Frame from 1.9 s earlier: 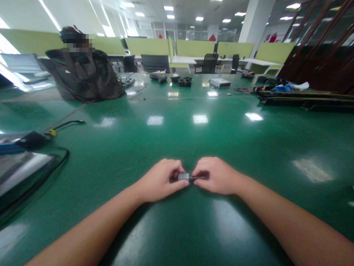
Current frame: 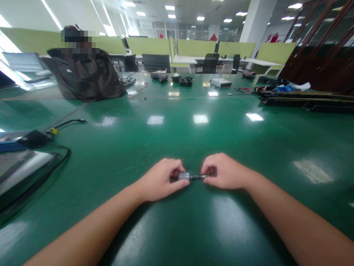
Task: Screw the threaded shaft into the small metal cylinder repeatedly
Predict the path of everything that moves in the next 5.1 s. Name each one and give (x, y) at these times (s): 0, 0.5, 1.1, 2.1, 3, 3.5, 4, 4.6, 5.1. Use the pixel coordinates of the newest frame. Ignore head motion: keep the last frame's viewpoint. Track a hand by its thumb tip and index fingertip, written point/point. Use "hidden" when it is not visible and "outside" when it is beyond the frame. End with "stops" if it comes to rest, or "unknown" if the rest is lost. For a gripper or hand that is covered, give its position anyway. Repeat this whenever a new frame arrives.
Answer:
small dark threaded ring: (204, 176) (209, 174) (192, 177) (193, 176) (194, 177) (196, 177) (198, 177) (201, 176) (210, 174)
right hand: (206, 181)/(205, 179) (211, 179)/(207, 177) (191, 183)/(190, 179) (196, 181)/(193, 180) (198, 181)/(194, 180) (199, 181)/(196, 180) (201, 180)/(200, 180) (204, 180)/(202, 179) (211, 178)/(209, 176)

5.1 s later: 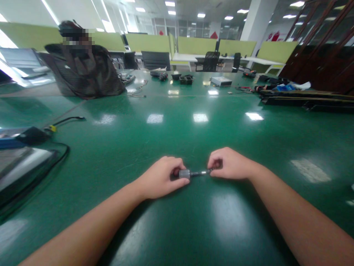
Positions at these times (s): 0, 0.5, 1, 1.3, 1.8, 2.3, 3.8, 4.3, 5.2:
small dark threaded ring: (210, 171) (197, 172) (195, 173) (194, 174) (195, 174) (195, 174) (202, 174) (209, 171) (193, 174)
right hand: (212, 174)/(209, 173) (198, 178)/(197, 175) (197, 178)/(193, 175) (195, 178)/(192, 177) (197, 178)/(193, 176) (199, 178)/(194, 178) (206, 176)/(203, 176) (212, 175)/(208, 173) (194, 179)/(192, 175)

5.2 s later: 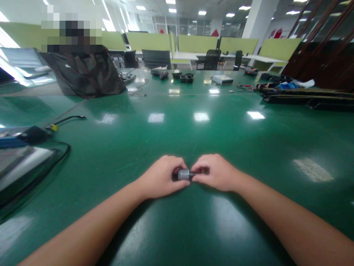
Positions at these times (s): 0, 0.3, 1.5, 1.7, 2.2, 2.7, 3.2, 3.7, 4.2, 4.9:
small dark threaded ring: (192, 174) (193, 175) (195, 175) (197, 175) (201, 175) (206, 174) (209, 173) (192, 175) stops
right hand: (193, 180)/(191, 176) (194, 179)/(192, 177) (199, 179)/(194, 178) (200, 179)/(197, 178) (205, 177)/(201, 177) (209, 176)/(205, 176) (211, 177)/(207, 176) (194, 180)/(192, 176) (194, 180)/(191, 178) (197, 179)/(193, 178)

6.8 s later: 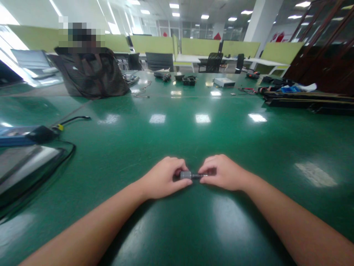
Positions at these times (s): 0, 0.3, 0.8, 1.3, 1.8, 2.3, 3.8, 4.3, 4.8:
small dark threaded ring: (200, 176) (195, 174) (193, 173) (193, 172) (192, 172) (194, 172) (212, 167) (211, 170) (196, 174)
right hand: (201, 182)/(199, 178) (198, 181)/(193, 175) (195, 178)/(192, 174) (194, 176)/(190, 173) (196, 176)/(190, 174) (198, 176)/(192, 175) (216, 170)/(211, 170) (214, 173)/(210, 173) (197, 178)/(193, 174)

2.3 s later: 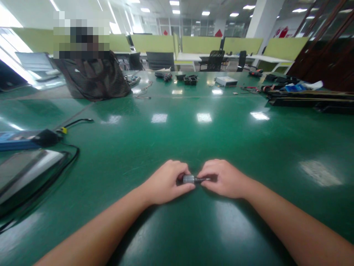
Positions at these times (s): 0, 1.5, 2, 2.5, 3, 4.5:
small dark threaded ring: (200, 180) (217, 174) (216, 177) (201, 181) (202, 180) (208, 180)
right hand: (203, 184)/(197, 182) (221, 177)/(217, 177) (220, 180)/(216, 180) (202, 186)/(198, 182) (204, 185)/(200, 182) (211, 183)/(206, 183)

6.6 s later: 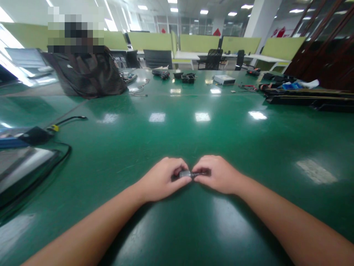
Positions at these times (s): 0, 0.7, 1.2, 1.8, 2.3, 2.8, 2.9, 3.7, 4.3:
small dark threaded ring: (194, 175) (194, 176) (195, 176) (196, 176) (199, 176) (205, 175) (206, 174) (203, 175) (193, 176)
right hand: (196, 178)/(193, 176) (196, 180)/(192, 178) (198, 180)/(193, 179) (201, 180)/(195, 179) (205, 180)/(199, 179) (209, 179)/(203, 178) (209, 178)/(203, 177) (203, 179)/(200, 176) (195, 181)/(192, 179)

